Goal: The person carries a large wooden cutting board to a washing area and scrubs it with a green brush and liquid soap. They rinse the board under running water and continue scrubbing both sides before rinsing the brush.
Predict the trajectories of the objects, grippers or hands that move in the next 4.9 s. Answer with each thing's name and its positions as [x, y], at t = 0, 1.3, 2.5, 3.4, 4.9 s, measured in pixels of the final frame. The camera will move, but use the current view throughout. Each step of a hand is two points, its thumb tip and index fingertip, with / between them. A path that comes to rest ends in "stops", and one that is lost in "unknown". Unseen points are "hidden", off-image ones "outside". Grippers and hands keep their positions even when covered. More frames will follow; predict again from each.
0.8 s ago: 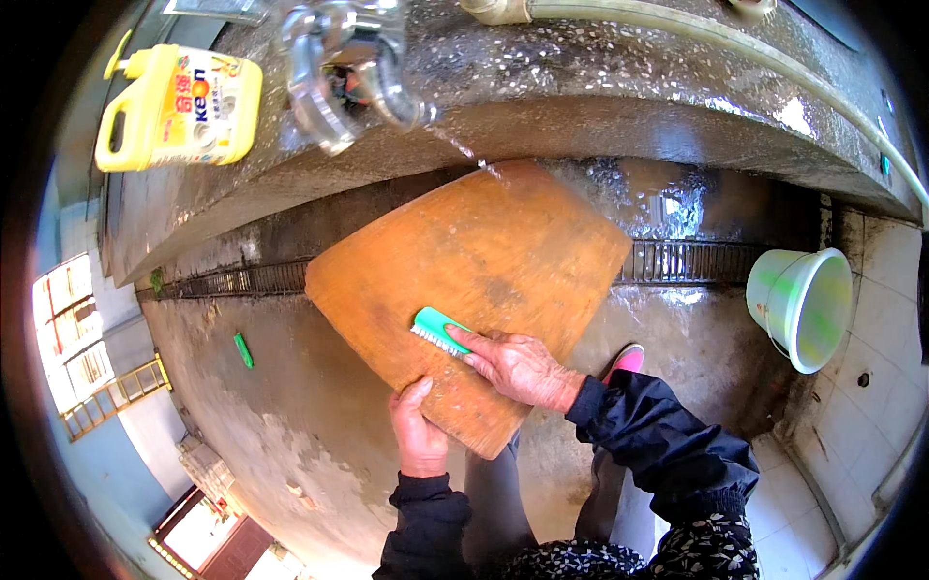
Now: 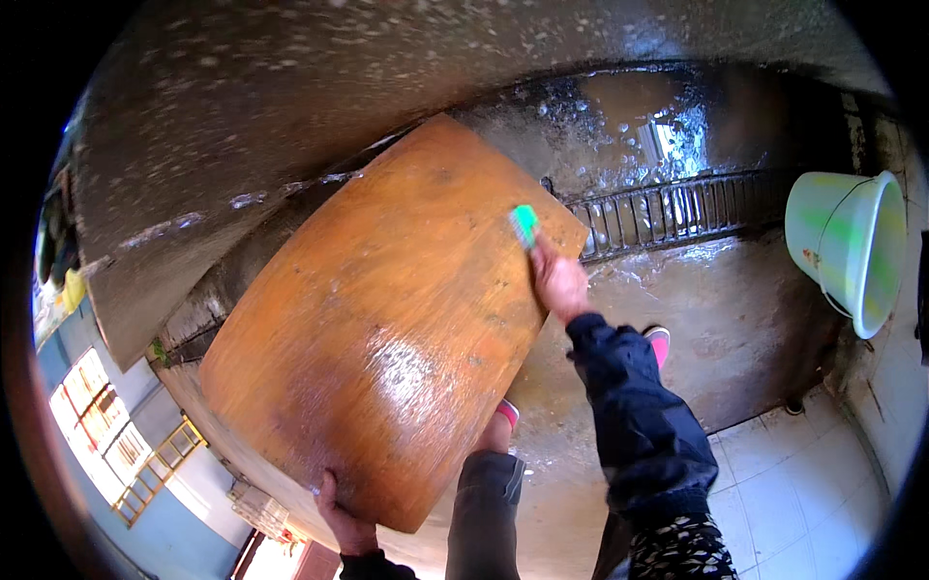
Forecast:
large wooden cutting board: [392, 319] [398, 298] [398, 309] [355, 390] [283, 346]
green scrub brush with white bristles: [524, 226] [492, 157] [448, 368] [482, 336] hidden
left hand: [324, 481]/[328, 457] [320, 446]/[331, 429] [308, 464]/[327, 441] [298, 506]/[316, 459] [237, 368]/[267, 306]
right hand: [524, 261]/[527, 242] [491, 184]/[495, 184] [485, 379]/[466, 355] [496, 382]/[489, 347] unknown

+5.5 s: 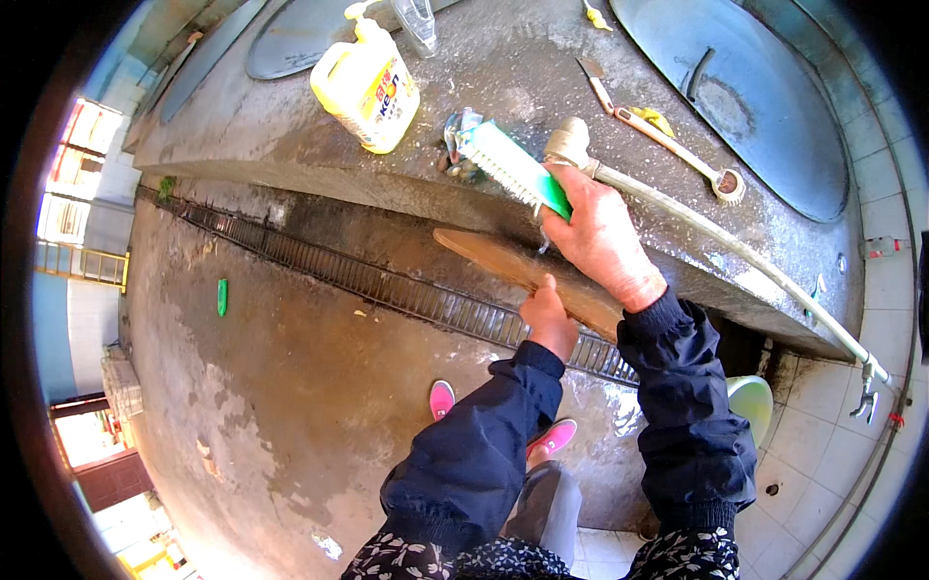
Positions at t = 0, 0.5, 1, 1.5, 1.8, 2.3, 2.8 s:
large wooden cutting board: [525, 273] [557, 272] [586, 272] [555, 268] [542, 275] [553, 279] [543, 298]
green scrub brush with white bristles: [520, 171] [512, 180] [722, 280] [696, 252] [597, 141] [595, 179] [571, 228]
metal faucet handle: [539, 188] [539, 188] [539, 188] [539, 188] [539, 188] [553, 208] [532, 262]
left hand: [549, 273]/[550, 272] [633, 284]/[631, 286] [623, 274]/[617, 275] [568, 260]/[571, 265] [579, 286]/[580, 285] [590, 295]/[590, 297] [581, 314]/[584, 312]
right hand: [547, 210]/[543, 175] [554, 214]/[551, 179] [706, 298]/[717, 292] [678, 274]/[684, 273] [588, 159]/[602, 164] [542, 172]/[538, 178] [537, 227]/[527, 234]

